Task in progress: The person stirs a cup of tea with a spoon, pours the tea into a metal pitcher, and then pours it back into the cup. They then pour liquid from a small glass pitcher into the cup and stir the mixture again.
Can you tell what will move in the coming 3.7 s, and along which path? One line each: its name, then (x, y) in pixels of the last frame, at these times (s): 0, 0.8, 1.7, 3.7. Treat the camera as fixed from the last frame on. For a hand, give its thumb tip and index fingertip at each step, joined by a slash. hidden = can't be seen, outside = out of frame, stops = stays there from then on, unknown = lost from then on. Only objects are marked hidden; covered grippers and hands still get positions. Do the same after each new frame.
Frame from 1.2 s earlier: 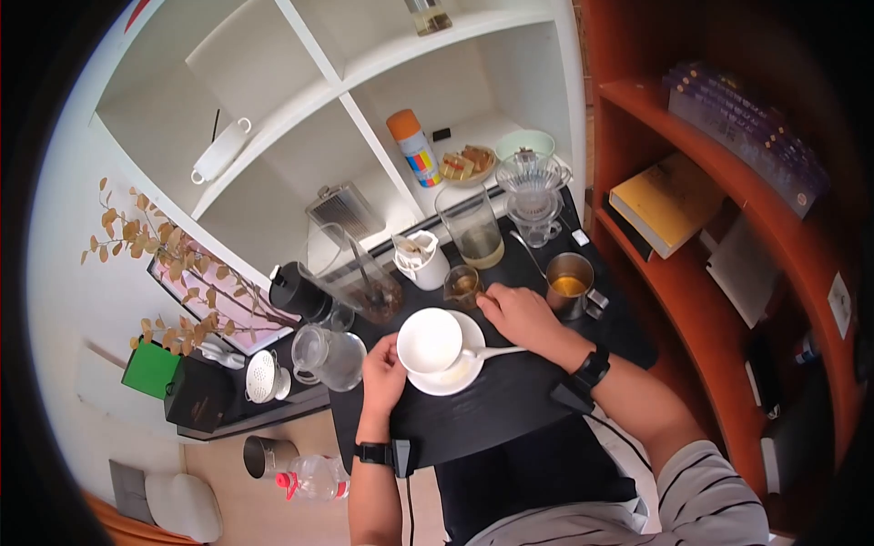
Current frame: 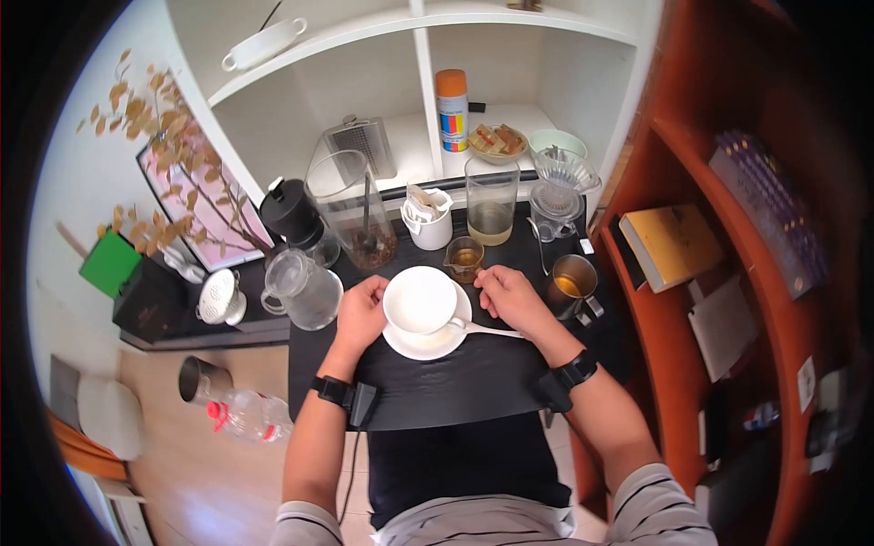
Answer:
small glass pitcher with wooden handle: (464, 259) (448, 223) (437, 235) (431, 241)
right hand: (478, 272)/(475, 289) (474, 232)/(467, 248) (465, 244)/(462, 254) (461, 254)/(461, 247)

